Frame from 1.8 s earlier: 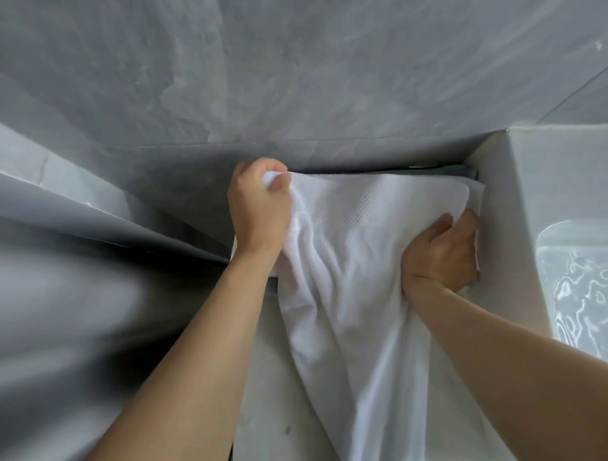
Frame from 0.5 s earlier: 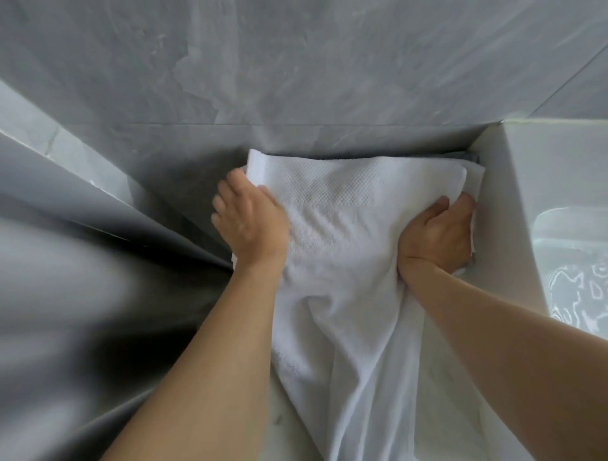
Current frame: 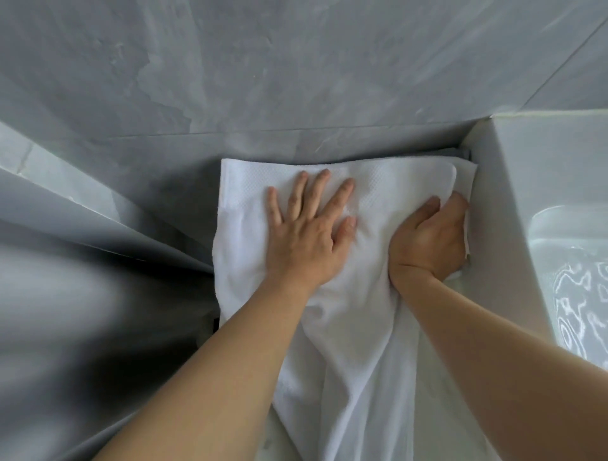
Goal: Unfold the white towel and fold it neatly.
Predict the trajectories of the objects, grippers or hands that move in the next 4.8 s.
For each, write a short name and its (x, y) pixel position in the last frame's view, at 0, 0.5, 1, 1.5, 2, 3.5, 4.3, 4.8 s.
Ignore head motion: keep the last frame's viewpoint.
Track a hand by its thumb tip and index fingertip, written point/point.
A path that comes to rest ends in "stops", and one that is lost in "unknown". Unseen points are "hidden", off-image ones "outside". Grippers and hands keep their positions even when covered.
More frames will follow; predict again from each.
white terry towel: (342, 285) (357, 303) (356, 321) (358, 343) (366, 387) (392, 412) (335, 452) outside
left hand: (347, 217)/(345, 180) (348, 220)/(343, 180) (349, 219)/(345, 179) (330, 430)/(317, 375) (321, 415)/(312, 365) (369, 457)/(381, 457) outside outside
right hand: (441, 199)/(452, 197) (456, 275)/(434, 283) (429, 321)/(429, 310) (429, 317)/(432, 306) (423, 401)/(449, 371) outside outside outside

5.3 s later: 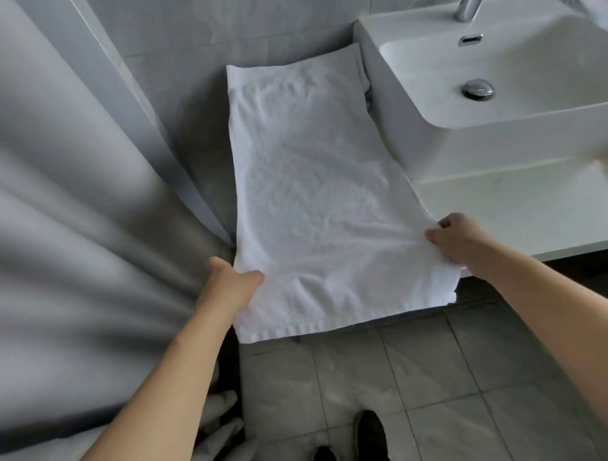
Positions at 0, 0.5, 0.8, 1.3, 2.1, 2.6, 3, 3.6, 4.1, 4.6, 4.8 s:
white terry towel: (323, 200) (318, 195) (322, 193) (353, 188) (324, 184) (323, 182) (321, 186) (321, 186) (314, 148) (309, 133) (308, 138)
left hand: (258, 273)/(230, 270) (304, 239)/(289, 212) (296, 197)/(278, 178) (364, 102)/(358, 108) (311, 187)/(299, 168) (310, 185)/(298, 165) (305, 183)/(292, 159) (286, 171)/(270, 147) (288, 83)/(281, 72) (280, 83)/(269, 70) (268, 85)/(253, 72)
right hand: (430, 234)/(432, 236) (355, 194)/(358, 170) (357, 193)/(360, 169) (359, 193)/(362, 172) (360, 192)/(363, 171) (385, 234)/(381, 209) (376, 206)/(377, 183) (330, 162)/(333, 140) (319, 80)/(322, 64) (326, 75)/(330, 60) (327, 77)/(332, 61)

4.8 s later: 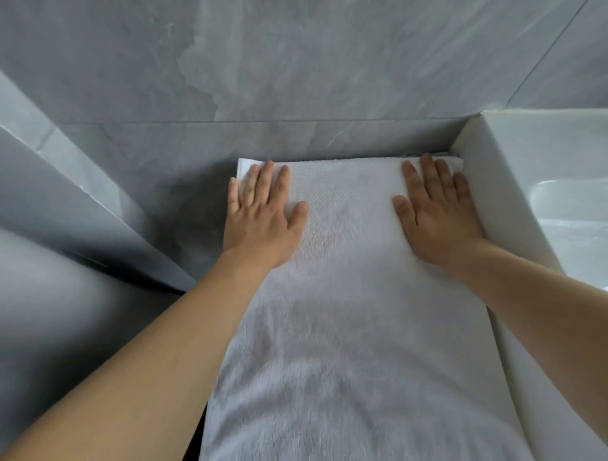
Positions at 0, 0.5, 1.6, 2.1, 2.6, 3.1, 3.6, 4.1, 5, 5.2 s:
white terry towel: (356, 314) (363, 407) outside outside (370, 365) (358, 328) (357, 278) (357, 272) (354, 273) (357, 264)
left hand: (301, 201)/(280, 165) (305, 394)/(272, 338) outside outside (210, 393)/(209, 437) (202, 313)/(210, 336) (229, 173)/(231, 184) (239, 162)/(241, 177) (291, 199)/(278, 166) (258, 226)/(226, 201)
right hand: (402, 196)/(412, 164) (389, 419)/(396, 353) outside outside (469, 399)/(458, 345) (446, 311)/(439, 305) (485, 157)/(476, 143) (466, 169)/(463, 155) (388, 199)/(398, 168) (406, 252)/(428, 214)

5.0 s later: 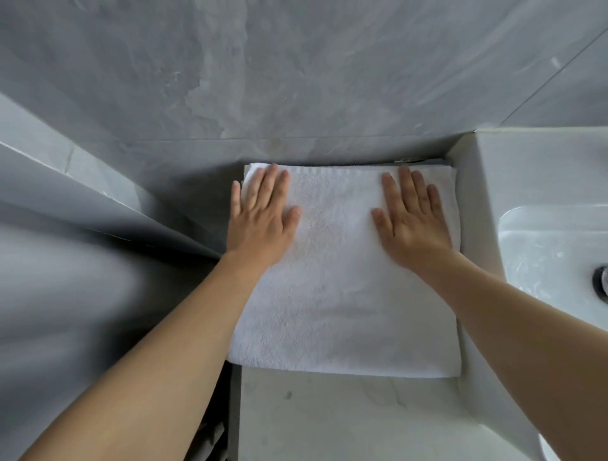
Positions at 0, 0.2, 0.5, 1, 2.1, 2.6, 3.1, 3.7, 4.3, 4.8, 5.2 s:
white terry towel: (347, 271) (348, 269) (345, 270) (350, 274) (342, 220) (350, 220) (348, 221) (345, 211) stops
left hand: (293, 207)/(281, 172) (264, 235)/(236, 210) (245, 329)/(245, 331) (228, 331)/(222, 317) (248, 177)/(249, 194) (299, 198)/(297, 159) (304, 209)/(284, 170) (317, 303)/(300, 266) (450, 449)/(419, 407) outside outside
right hand: (381, 207)/(393, 174) (390, 262)/(412, 228) (421, 344)/(457, 355) (450, 355)/(449, 358) (446, 176)/(435, 181) (389, 196)/(405, 163) (387, 199)/(400, 167) (404, 326)/(414, 278) outside outside outside

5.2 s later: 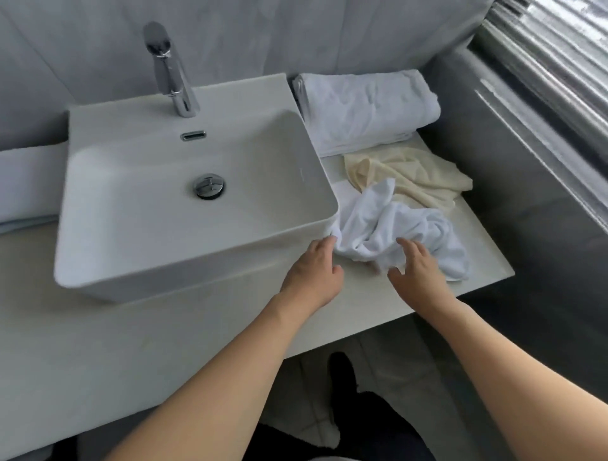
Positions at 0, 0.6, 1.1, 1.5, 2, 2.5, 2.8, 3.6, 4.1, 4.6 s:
white towel: (399, 231) (383, 230) (377, 225) (371, 223) (335, 256) (208, 313) (102, 323) (52, 347) (24, 334) (56, 297)
cream towel with red lettering: (410, 174) (410, 174) (410, 174) (410, 174) (419, 184) (361, 209) (361, 209) hidden hidden hidden
left hand: (335, 262)/(333, 235) (376, 226)/(367, 233) (374, 197)/(369, 210) (354, 206)/(364, 203) (299, 240)/(300, 244) (126, 321)/(126, 325) outside outside outside outside
right hand: (392, 268)/(399, 237) (398, 242)/(414, 207) (439, 198)/(444, 189) (427, 193)/(430, 176) (376, 210)/(368, 208) (211, 287)/(213, 295) (92, 318)/(91, 320) outside outside outside/(8, 200)

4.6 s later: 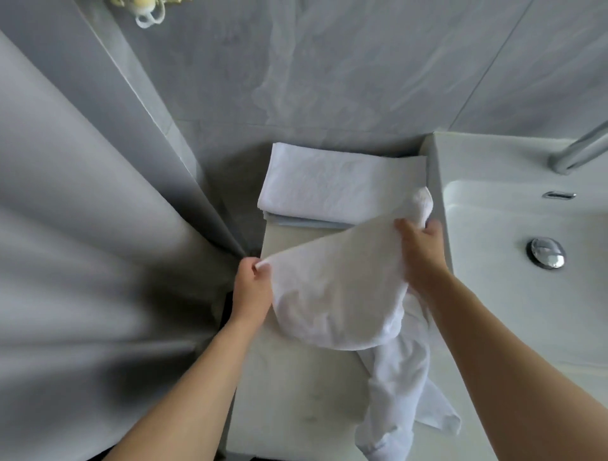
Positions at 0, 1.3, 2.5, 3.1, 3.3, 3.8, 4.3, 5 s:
white towel: (361, 309) (348, 236) (336, 262) (336, 271) (337, 277) (343, 280) (345, 292) (338, 313)
left hand: (267, 266)/(268, 265) (264, 202)/(260, 206) (267, 272)/(277, 278) (269, 295)/(276, 287) (274, 318)/(282, 312) (287, 320)/(295, 304) (292, 365)/(297, 357) (217, 393)/(217, 384)
right hand: (399, 220)/(404, 223) (393, 212)/(401, 197) (394, 283)/(386, 288) (398, 297)/(389, 294) (385, 339)/(375, 335) (386, 394)/(385, 395) (399, 421)/(397, 415) (441, 448)/(439, 439)

